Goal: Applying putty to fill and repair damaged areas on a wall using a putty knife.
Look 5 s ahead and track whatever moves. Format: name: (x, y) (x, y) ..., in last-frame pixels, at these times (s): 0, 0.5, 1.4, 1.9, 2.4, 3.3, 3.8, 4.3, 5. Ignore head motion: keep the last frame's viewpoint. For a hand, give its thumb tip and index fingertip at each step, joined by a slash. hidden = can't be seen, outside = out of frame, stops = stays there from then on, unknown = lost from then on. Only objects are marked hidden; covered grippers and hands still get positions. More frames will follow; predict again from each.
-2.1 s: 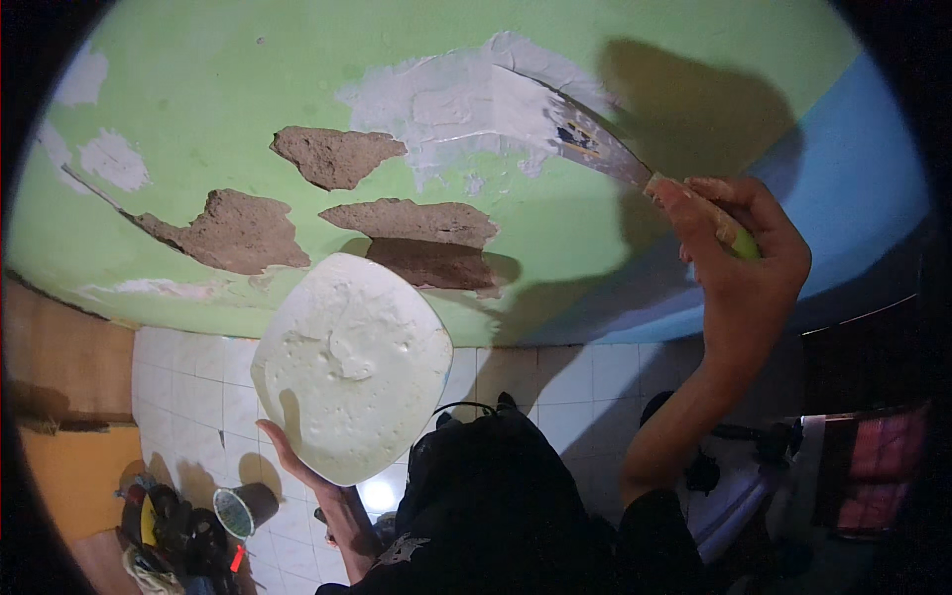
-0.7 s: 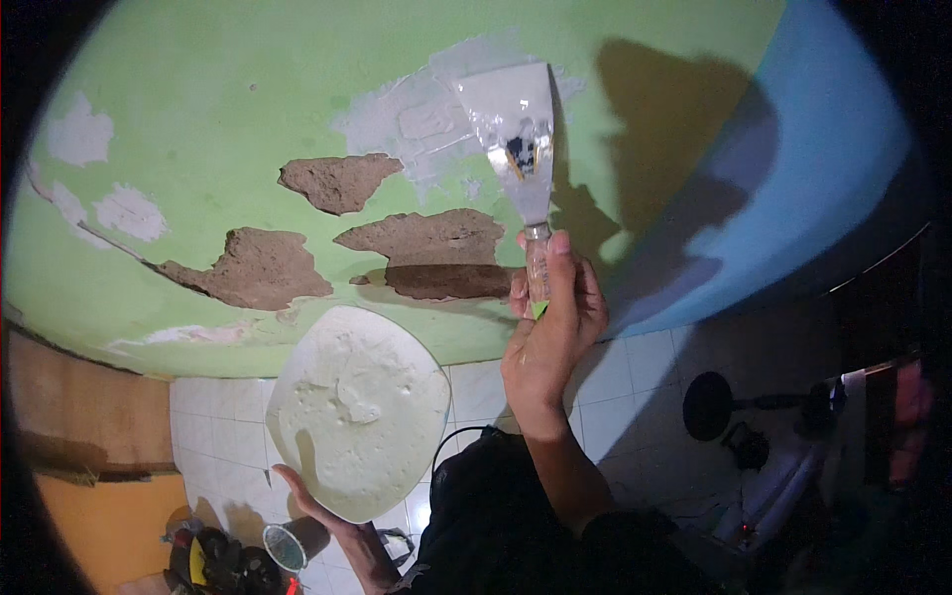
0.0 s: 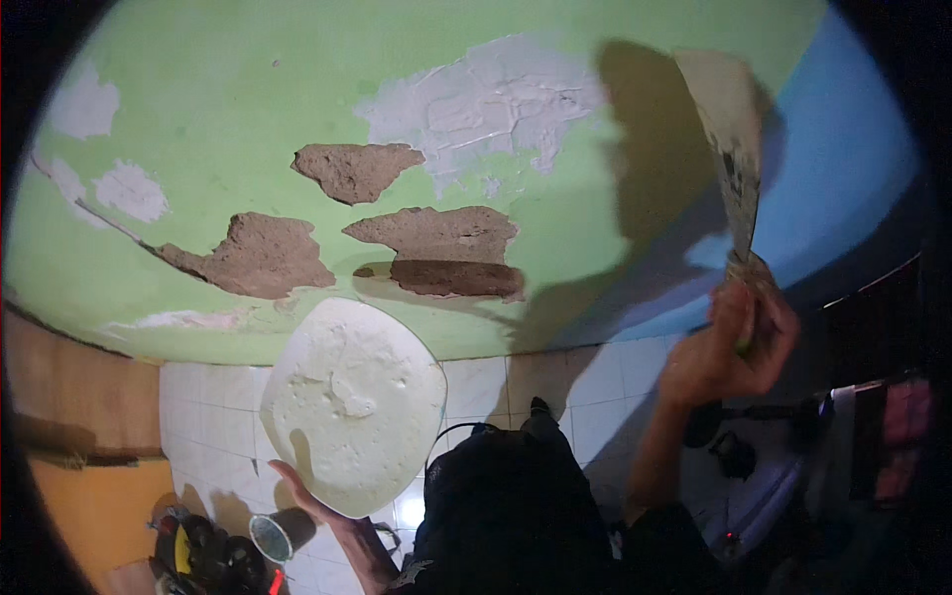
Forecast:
putty knife with green handle: (739, 201) (574, 170) (540, 154) (574, 139) (591, 107) (599, 94) (624, 56) (517, 175) (519, 153)
white square plate of putty: (353, 406) (376, 393) (366, 400) (364, 405) (375, 408) (369, 405) (365, 407) (365, 403) (357, 406)
left hand: (273, 465)/(297, 423) (304, 469)/(323, 425) (314, 486)/(321, 444) (312, 487)/(319, 444) (316, 493)/(327, 445) (314, 486)/(322, 444) (309, 489)/(318, 444) stops
right hand: (741, 274)/(756, 273) (653, 195)/(645, 184) (619, 198)/(627, 161) (658, 180)/(665, 153) (677, 134)/(669, 120) (697, 99)/(671, 79) (713, 48)/(699, 37) (597, 202)/(599, 197) (588, 188)/(578, 190)

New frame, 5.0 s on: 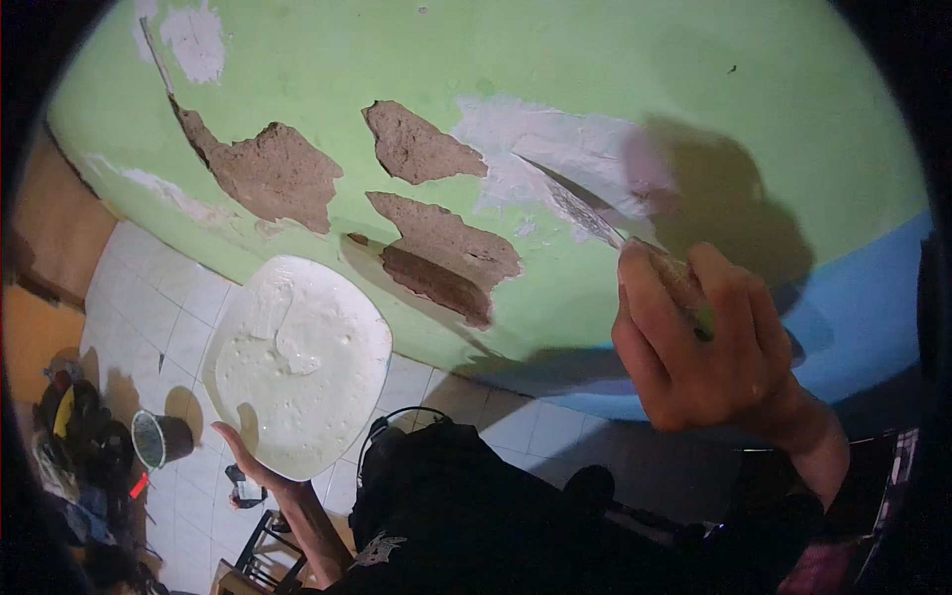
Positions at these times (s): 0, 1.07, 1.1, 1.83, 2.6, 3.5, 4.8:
putty knife with green handle: (602, 229) (735, 233) (738, 234) (653, 213) (676, 200) (689, 124) (709, 118)
right hand: (644, 298)/(638, 298) (789, 288)/(782, 279) (793, 288)/(787, 278) (738, 221)/(719, 205) (761, 207)/(739, 186) (764, 126)/(744, 86) (758, 88)/(742, 35)

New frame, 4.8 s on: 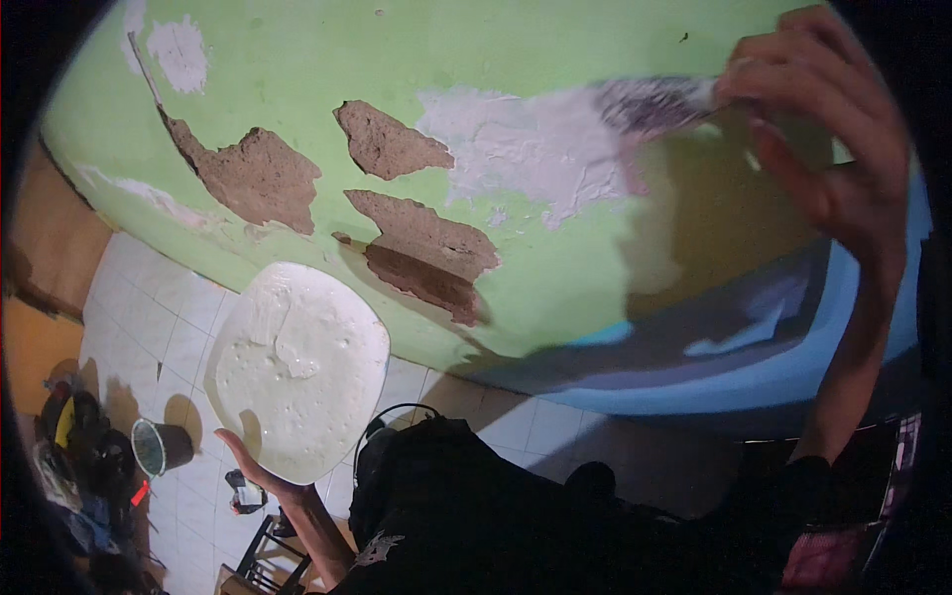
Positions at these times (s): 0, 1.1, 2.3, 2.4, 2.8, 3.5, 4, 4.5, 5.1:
putty knife with green handle: (677, 100) (691, 170) (668, 245) (665, 258) (615, 227) (629, 252) (634, 263) (598, 215) (608, 218)
left hand: (219, 434)/(243, 390) (224, 433)/(246, 390) (216, 450)/(231, 407) (219, 444)/(234, 402) (218, 431)/(238, 385) (223, 429)/(242, 384) unknown
right hand: (727, 67)/(705, 13) (792, 132)/(801, 90) (665, 280)/(676, 270) (674, 303)/(687, 296) (641, 277)/(653, 269) (643, 300)/(660, 297) (637, 311)/(657, 309) (628, 269)/(641, 264) (631, 274)/(647, 271)

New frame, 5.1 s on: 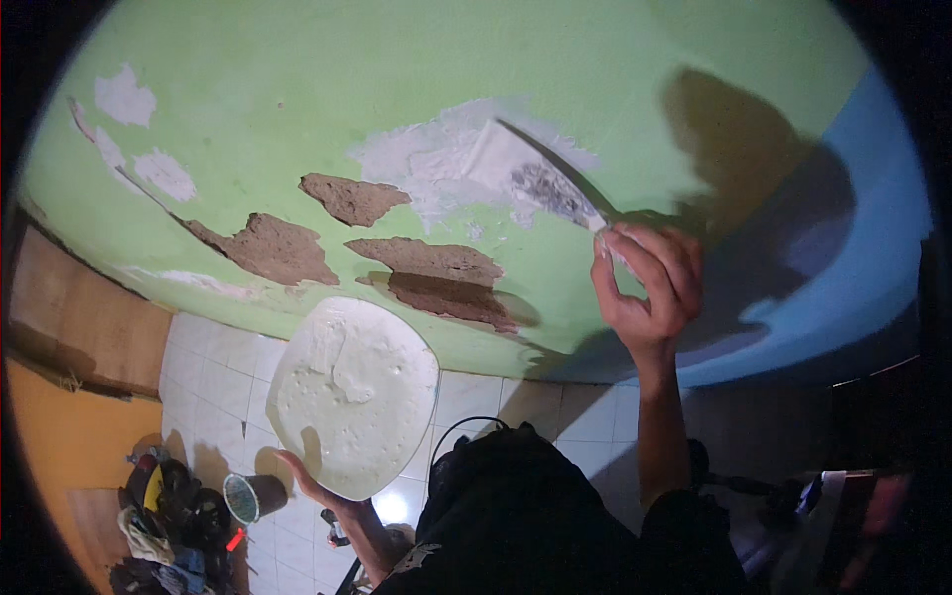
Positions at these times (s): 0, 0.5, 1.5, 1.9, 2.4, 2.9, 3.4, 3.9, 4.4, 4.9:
putty knife with green handle: (565, 199) (547, 233) (577, 263) (442, 336) (410, 352) (424, 359) (418, 358) (429, 356) (427, 369) (478, 343)
white square plate of putty: (353, 397) (360, 398) (359, 390) (374, 395) (372, 399) (358, 405) (354, 400) (360, 397) (370, 396) (403, 383)
left hand: (280, 455)/(300, 413) (286, 453)/(305, 415) (282, 446)/(304, 410) (289, 448)/(317, 419) (291, 451)/(314, 428) (277, 446)/(300, 418) (274, 443)/(295, 412) (276, 438)/(301, 406) (280, 426)/(311, 400) (299, 412)/(333, 388)
right hand: (612, 247)/(617, 242) (602, 268)/(597, 264) (638, 299)/(632, 291) (491, 335)/(477, 309) (447, 342)/(425, 322) (716, 559)/(732, 500) (696, 503)/(709, 449) (481, 360)/(476, 318) (471, 385)/(462, 350) (520, 361)/(504, 336)

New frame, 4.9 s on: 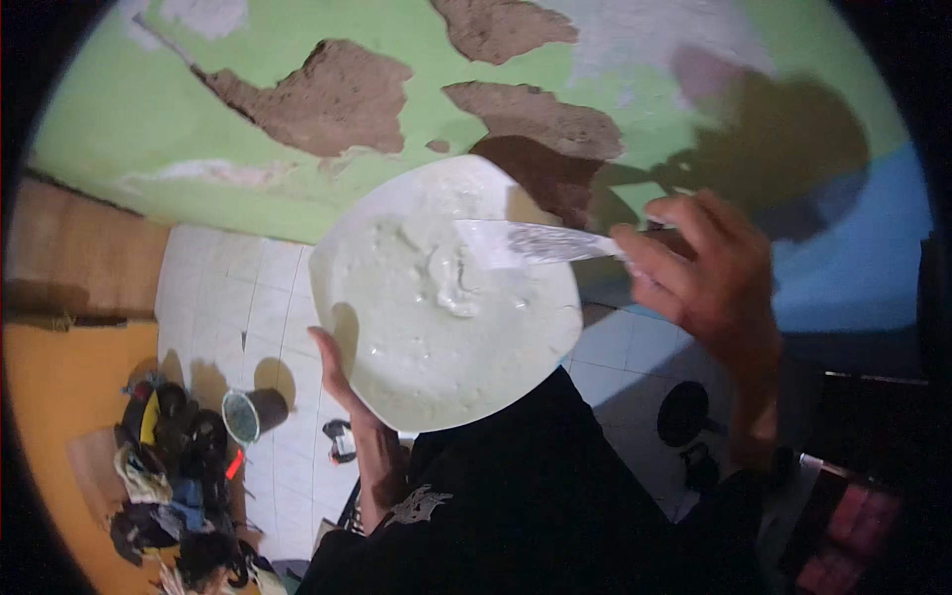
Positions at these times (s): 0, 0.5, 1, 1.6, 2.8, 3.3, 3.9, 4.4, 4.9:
putty knife with green handle: (583, 245) (599, 234) (608, 251) (720, 209) (718, 173) (682, 147) (764, 169) (755, 143) (732, 122)
white square plate of putty: (445, 293) (467, 304) (483, 297) (486, 297) (499, 279) (494, 278) (485, 284) (476, 289) (470, 294)
left hand: (307, 334)/(350, 299) (332, 341)/(378, 304) (344, 332)/(391, 296) (352, 335)/(392, 296) (376, 320)/(409, 283) (369, 320)/(406, 282) (363, 328)/(393, 293) (358, 343)/(392, 304) (356, 350)/(387, 311)
right hand: (633, 276)/(626, 239) (661, 244)/(645, 218) (683, 263)/(664, 240) (746, 265)/(756, 244) (730, 222)/(753, 200) (717, 200)/(734, 179) (785, 225)/(801, 202) (784, 198)/(795, 171) (774, 175)/(782, 148)

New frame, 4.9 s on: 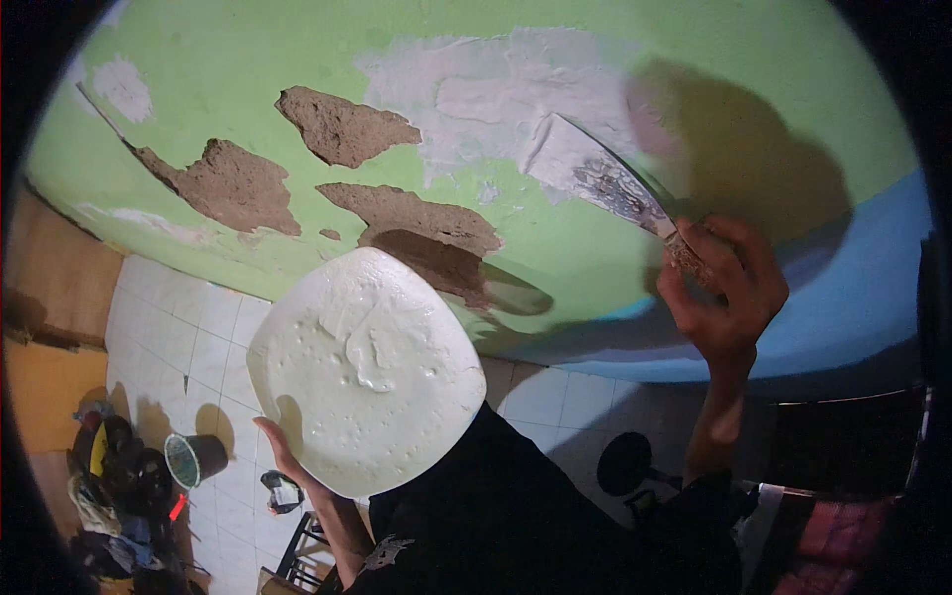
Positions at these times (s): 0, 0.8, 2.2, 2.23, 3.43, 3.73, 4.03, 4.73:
putty knife with green handle: (629, 199) (647, 236) (685, 204) (684, 203) (541, 206) (615, 225) (670, 213) (684, 244)
white square plate of putty: (366, 372) (362, 373) (356, 374) (356, 374) (347, 368) (349, 369) stops
right hand: (681, 256)/(688, 227) (682, 302)/(695, 281) (707, 262)/(732, 238) (707, 261)/(732, 237) (593, 251)/(599, 227) (647, 277)/(667, 259) (689, 280)/(716, 256) (693, 303)/(721, 284)

